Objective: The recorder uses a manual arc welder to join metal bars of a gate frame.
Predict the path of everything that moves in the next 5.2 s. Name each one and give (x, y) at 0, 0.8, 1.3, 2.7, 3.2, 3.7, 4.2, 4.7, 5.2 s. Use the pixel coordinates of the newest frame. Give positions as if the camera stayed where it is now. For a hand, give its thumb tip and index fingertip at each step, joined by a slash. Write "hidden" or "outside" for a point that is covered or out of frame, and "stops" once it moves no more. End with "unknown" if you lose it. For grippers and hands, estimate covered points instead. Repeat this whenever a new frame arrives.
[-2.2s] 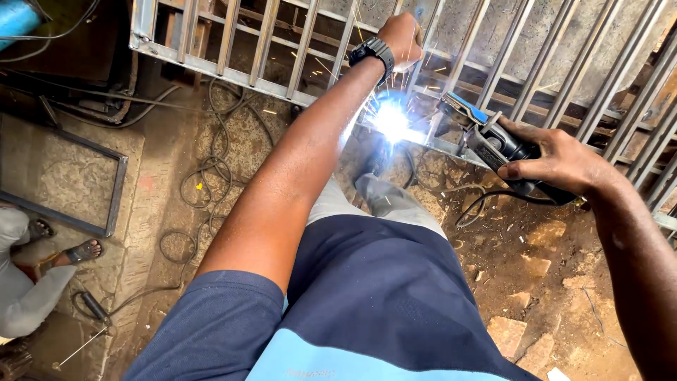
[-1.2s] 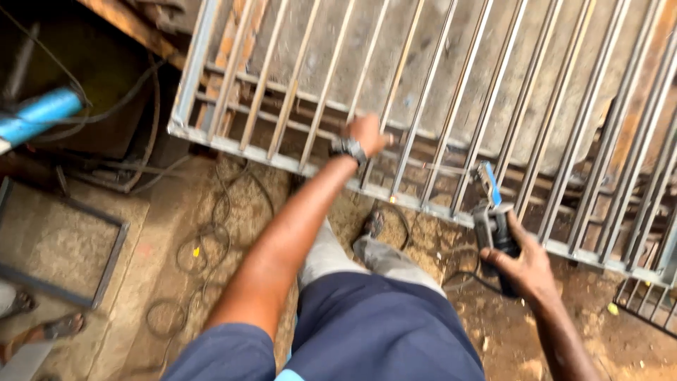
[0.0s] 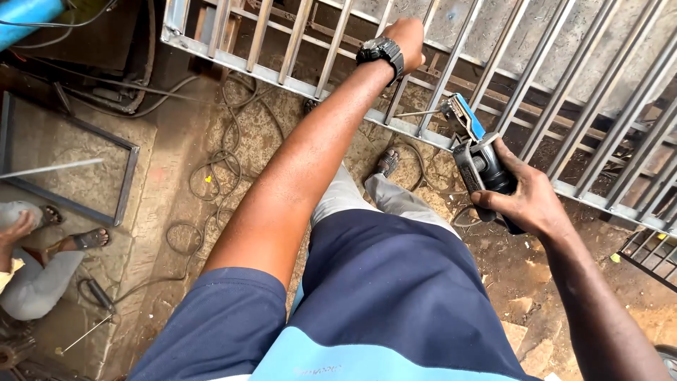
black and blue welding electrode holder: (481, 162) (476, 160) (472, 160) (478, 161) (483, 152) (483, 151) (472, 168) (459, 176) (458, 161)
left hand: (417, 57)/(410, 48) (420, 59)/(414, 43) (420, 60)/(412, 43) (415, 61)/(409, 46) (408, 54)/(400, 44) (391, 17)/(374, 14) (394, 35)/(382, 26) (409, 42)/(395, 31) (410, 50)/(399, 44)
right hand: (479, 199)/(504, 143) (474, 199)/(497, 138) (474, 199)/(494, 135) (484, 180)/(489, 140) (479, 184)/(502, 133) (471, 180)/(506, 134) (452, 191)/(496, 156) (437, 199)/(483, 166) (451, 197)/(484, 147)

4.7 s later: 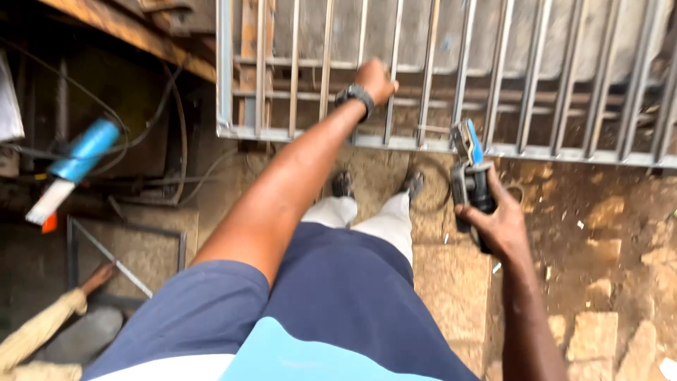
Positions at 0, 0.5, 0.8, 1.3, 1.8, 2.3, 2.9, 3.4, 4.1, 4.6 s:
black and blue welding electrode holder: (473, 183) (467, 170) (467, 169) (466, 166) (462, 168) (458, 165) (453, 167) (453, 163) (464, 163) (470, 166)
left hand: (397, 84)/(383, 78) (400, 89)/(389, 87) (399, 87)/(391, 85) (400, 85)/(390, 83) (398, 89)/(392, 85) (400, 91)/(394, 90) (397, 93)/(391, 90) (396, 93)/(388, 90) (397, 96)/(388, 94) (398, 85)/(387, 86)
right hand: (458, 210)/(495, 168) (469, 204)/(489, 151) (473, 204)/(489, 150) (466, 198)/(484, 148) (465, 201)/(478, 147) (461, 198)/(475, 146) (452, 205)/(468, 147) (457, 196)/(472, 147) (466, 186)/(479, 145) (470, 196)/(492, 149)

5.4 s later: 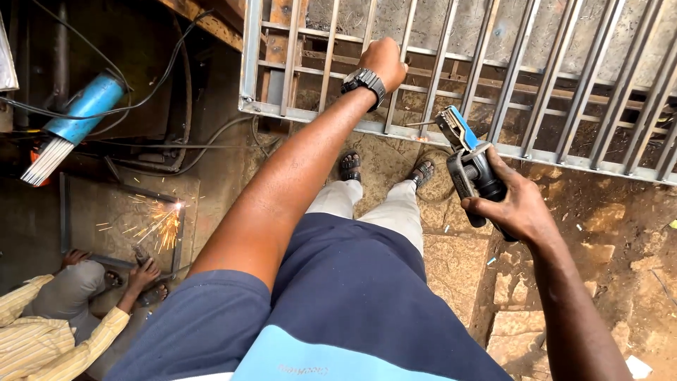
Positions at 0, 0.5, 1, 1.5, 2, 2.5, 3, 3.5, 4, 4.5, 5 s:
black and blue welding electrode holder: (473, 169) (464, 169) (460, 164) (464, 166) (470, 169) (476, 171) (468, 169) (478, 166) (470, 165) (456, 163) (441, 160)
left hand: (404, 66)/(393, 67) (406, 69)/(395, 70) (407, 69)/(395, 66) (408, 75)/(399, 71) (410, 80)/(402, 77) (416, 77)/(405, 75) (416, 74)/(407, 73) (414, 77)/(406, 72) (385, 63)/(368, 70) (387, 64)/(378, 64) (388, 64)/(380, 65)
right hand: (470, 205)/(498, 149) (463, 205)/(486, 149) (460, 199)/(479, 140) (470, 198)/(485, 145) (472, 195)/(485, 149) (479, 203)/(496, 149) (473, 201)/(488, 150) (479, 197)/(494, 144) (466, 198)/(491, 144) (456, 199)/(476, 143) (444, 194)/(459, 139)

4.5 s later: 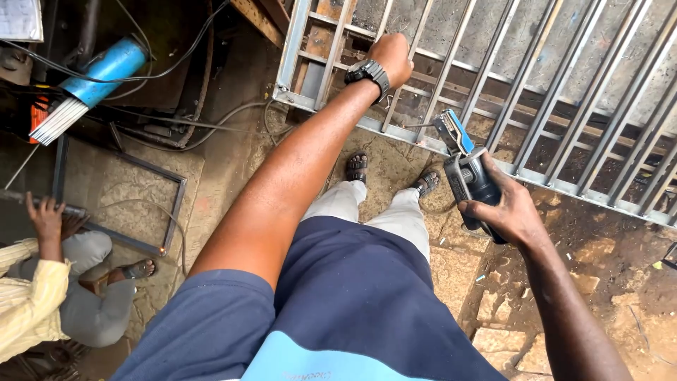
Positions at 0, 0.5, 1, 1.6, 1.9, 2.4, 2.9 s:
black and blue welding electrode holder: (470, 173) (455, 168) (453, 168) (454, 167) (453, 168) (453, 165) (456, 169)
right hand: (467, 209)/(492, 155) (455, 202)/(475, 148) (455, 201)/(473, 147) (457, 198)/(470, 147) (461, 194)/(469, 150) stops

